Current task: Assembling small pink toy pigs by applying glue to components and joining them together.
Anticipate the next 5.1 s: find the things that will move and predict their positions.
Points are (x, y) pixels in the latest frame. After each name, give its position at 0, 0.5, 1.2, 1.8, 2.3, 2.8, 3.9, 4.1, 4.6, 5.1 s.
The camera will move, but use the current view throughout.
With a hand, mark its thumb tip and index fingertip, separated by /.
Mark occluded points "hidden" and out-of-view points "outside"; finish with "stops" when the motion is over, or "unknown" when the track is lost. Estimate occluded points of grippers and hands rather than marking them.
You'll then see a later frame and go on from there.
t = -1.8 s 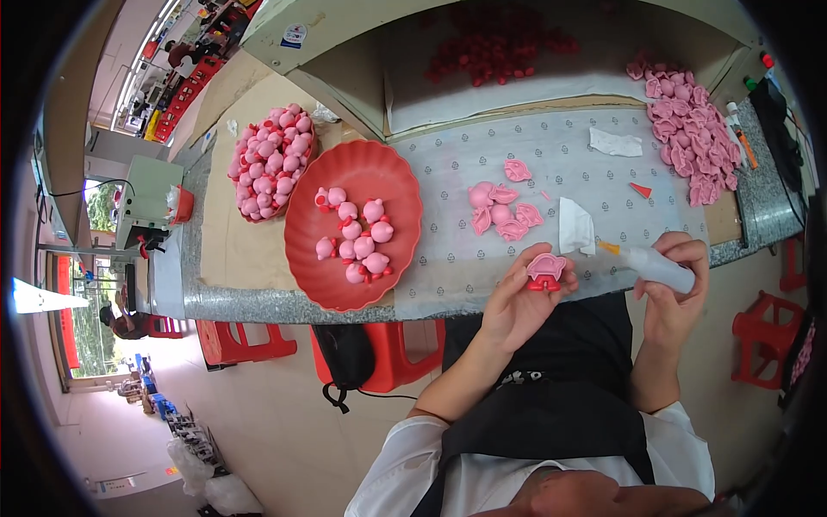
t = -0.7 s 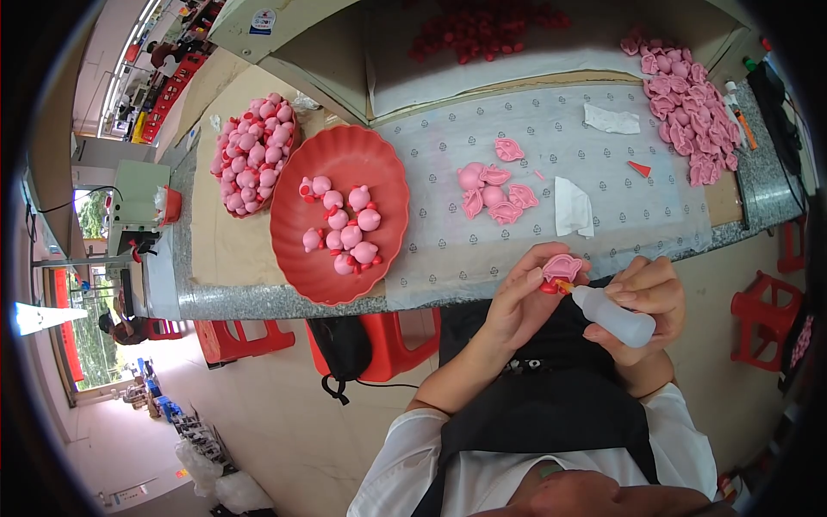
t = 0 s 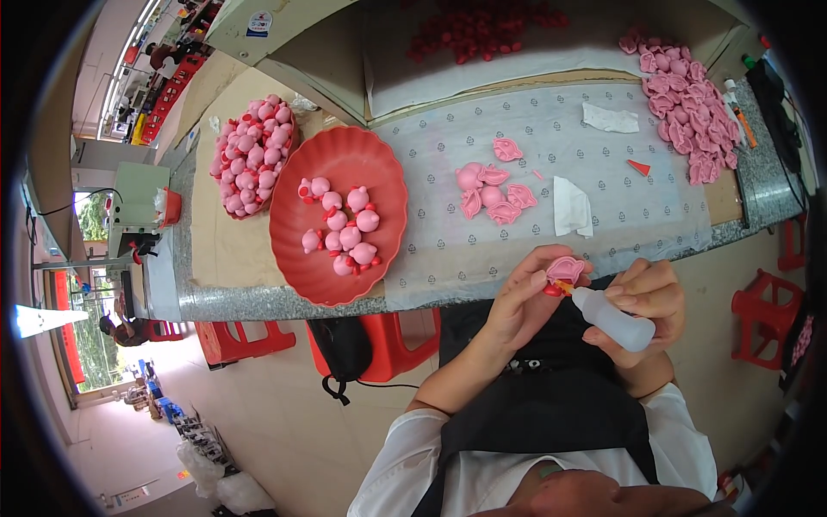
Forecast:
translucent glue bottle with orange nozzle: (614, 319) (618, 316) (621, 311) (624, 308) (628, 310) (631, 307) (635, 309) (645, 312) (637, 311) (628, 310)
right hand: (569, 340)/(622, 302) (575, 331)/(627, 299) (579, 326)/(629, 293) (584, 321)/(634, 292) (586, 323)/(637, 293) (591, 318)/(641, 293) (596, 320)/(647, 295) (604, 324)/(657, 297) (598, 320)/(650, 298) (584, 320)/(636, 296)

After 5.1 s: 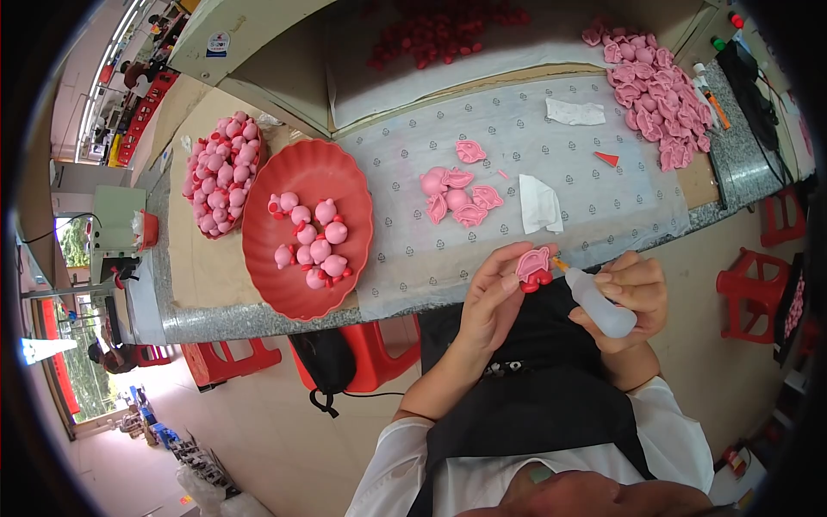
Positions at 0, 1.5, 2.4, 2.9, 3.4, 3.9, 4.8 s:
translucent glue bottle with orange nozzle: (601, 304) (611, 309) (598, 323) (586, 321) (587, 317) (585, 311) (627, 241)
pink toy half with red feet: (534, 266) (525, 266) (528, 267) (529, 267) (531, 268) (532, 262) (531, 242)
right hand: (557, 317)/(608, 289) (572, 327)/(624, 292) (559, 341)/(607, 307) (549, 342)/(594, 307) (548, 339)/(594, 304) (548, 333)/(591, 298) (620, 251)/(634, 210)

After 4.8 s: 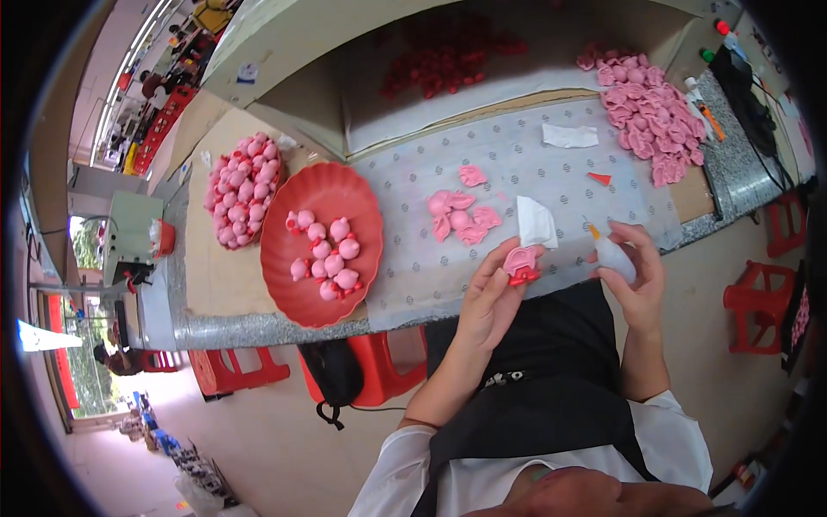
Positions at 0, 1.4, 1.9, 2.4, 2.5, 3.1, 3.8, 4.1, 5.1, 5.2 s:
translucent glue bottle with orange nozzle: (612, 257) (644, 224) (588, 285) (588, 289) (590, 289) (579, 275) (555, 286) (571, 294) (567, 301) (574, 301)
pink toy half with red feet: (522, 262) (518, 268) (536, 284) (542, 290) (546, 293) (542, 290) (532, 294) (534, 291) (527, 301) (522, 303)
rounded pink toy half: hidden (622, 222) (547, 284) (549, 287) (551, 289) (544, 286) (531, 288) (539, 289) (527, 300) (522, 302)
left hand: (497, 274)/(509, 238) (494, 272)/(514, 243) (524, 288)/(535, 252) (532, 295)/(538, 252) (535, 299)/(540, 253) (528, 299)/(531, 255) (528, 309)/(539, 278) (533, 311)/(529, 276) (511, 308)/(511, 294) (503, 308)/(505, 295)
right hand: (606, 267)/(618, 227) (626, 240)/(631, 216) (552, 301)/(554, 269) (551, 306)/(554, 270) (553, 309)/(555, 269) (549, 310)/(542, 275) (545, 287)/(525, 284) (533, 303)/(543, 273) (525, 316)/(534, 289) (529, 315)/(537, 292)

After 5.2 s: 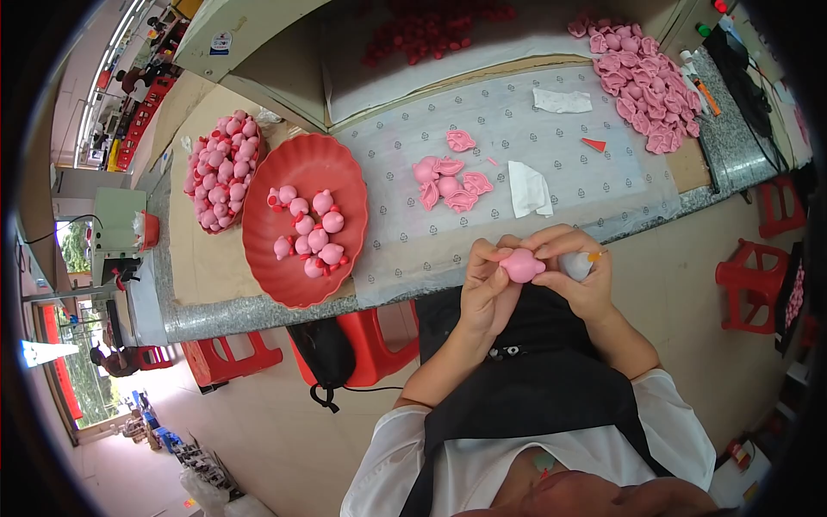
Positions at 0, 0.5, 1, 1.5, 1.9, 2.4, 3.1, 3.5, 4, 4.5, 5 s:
translucent glue bottle with orange nozzle: (578, 265) (567, 266) (580, 247) (556, 210) (538, 201) (577, 240) (565, 266) (606, 222) (576, 242) (584, 240) (588, 241)
pink toy half with red feet: (522, 266) (517, 268) (532, 251) (470, 242) (459, 221) (522, 237) (517, 237) (515, 238) (528, 246) (544, 257) (541, 254)
rounded pink toy half: (522, 265) (518, 266) (533, 250) (468, 239) (455, 218) (522, 235) (520, 235) (518, 235) (528, 245) (544, 255) (541, 253)
folded white tissue: (529, 189) (529, 189) (529, 189) (529, 189) (523, 187) (527, 231) (532, 230) (566, 203) (536, 189) stops
left hand: (502, 272)/(503, 258) (493, 278)/(491, 265) (523, 269)/(510, 234) (477, 250)/(464, 222) (443, 228)/(456, 204) (510, 241)/(521, 215) (533, 247)/(523, 225) (540, 247)/(524, 221) (521, 268)/(515, 235) (541, 276)/(536, 262) (534, 271)/(529, 257)
right hand: (530, 280)/(538, 255) (528, 274)/(537, 268) (545, 253)/(551, 245) (534, 215)/(531, 191) (532, 212)/(532, 195) (538, 247)/(538, 230) (533, 252)/(537, 237) (574, 222)/(580, 206) (545, 260)/(550, 242) (566, 259)/(563, 249) (563, 263)/(567, 252)

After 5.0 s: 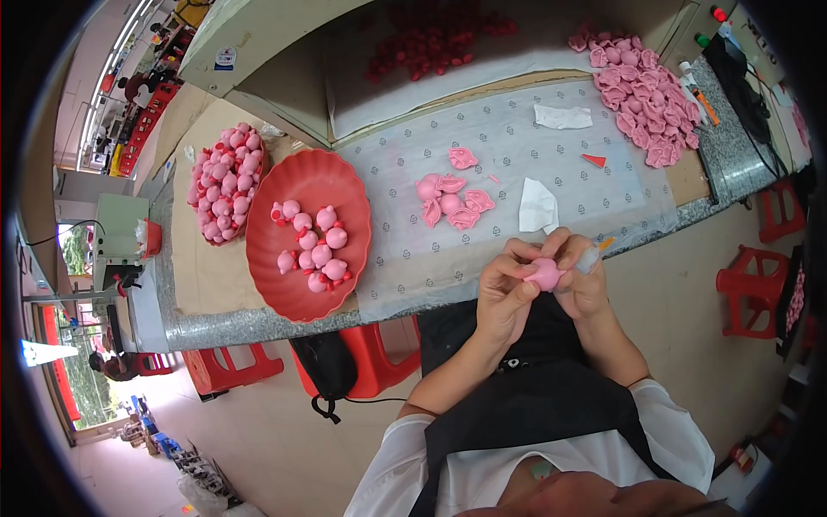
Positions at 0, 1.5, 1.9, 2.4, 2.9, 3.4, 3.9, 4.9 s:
translucent glue bottle with orange nozzle: (588, 258) (584, 261) (582, 262) (574, 266) (556, 283) (511, 64) (504, 58) (563, 249)
pink toy half with red feet: (543, 274) (541, 267) (545, 271) (529, 269) (513, 275) (316, 229) stops
rounded pink toy half: (543, 273) (543, 264) (547, 268) (532, 268) (516, 274) (316, 229) stops
hollow pink toy half: (478, 200) (478, 200) (478, 200) (478, 200) (478, 200) (478, 200) (472, 198) (512, 246)
left hand: (535, 289)/(531, 275) (514, 244)/(546, 246) (528, 254)/(558, 259) (538, 279)/(521, 256) (520, 290)/(518, 270) (417, 228)/(406, 207) (477, 208)/(470, 192) (515, 255)/(510, 231)
right hand: (564, 280)/(568, 270) (547, 281)/(540, 243) (551, 283)/(540, 253) (538, 280)/(539, 255) (520, 290)/(522, 259) (494, 76)/(497, 59) (494, 70)/(487, 60) (531, 252)/(526, 229)

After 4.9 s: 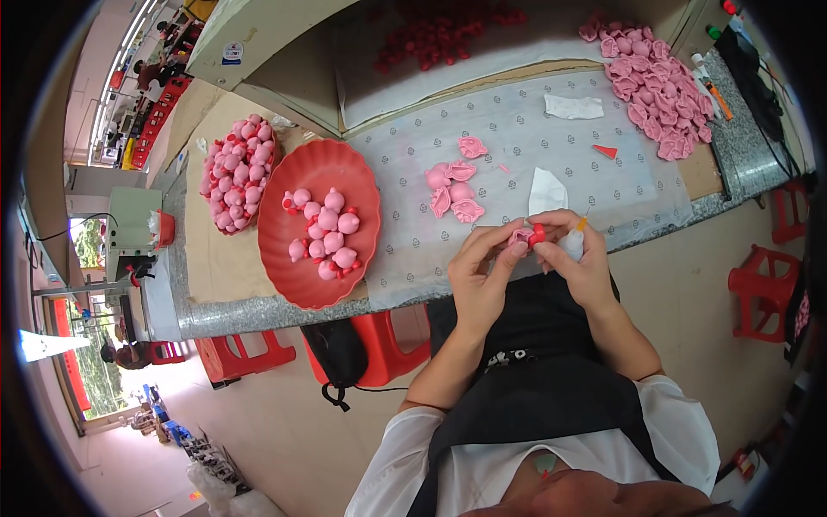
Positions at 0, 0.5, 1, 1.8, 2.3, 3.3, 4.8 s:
translucent glue bottle with orange nozzle: (572, 242) (573, 249) (573, 250) (586, 227) (562, 261) (646, 242) (589, 301)
hollow pink toy half: (521, 238) (532, 247) (535, 244) (549, 230) (534, 265) (525, 238) (541, 252)
red toy feet piece: (538, 235) (547, 246) (549, 244) (564, 226) (546, 265) (523, 257) (537, 270)
left hand: (524, 247)/(519, 223) (528, 252)/(528, 235) (535, 246)/(535, 235) (546, 256)/(540, 222) (541, 295)/(534, 254) (496, 245)/(523, 211) (516, 257)/(547, 230)
right hand: (540, 245)/(535, 221) (542, 262)/(540, 239) (542, 254)/(546, 240) (559, 237)/(557, 226) (546, 268)/(541, 257) (623, 258)/(646, 218) (550, 322)/(593, 282)

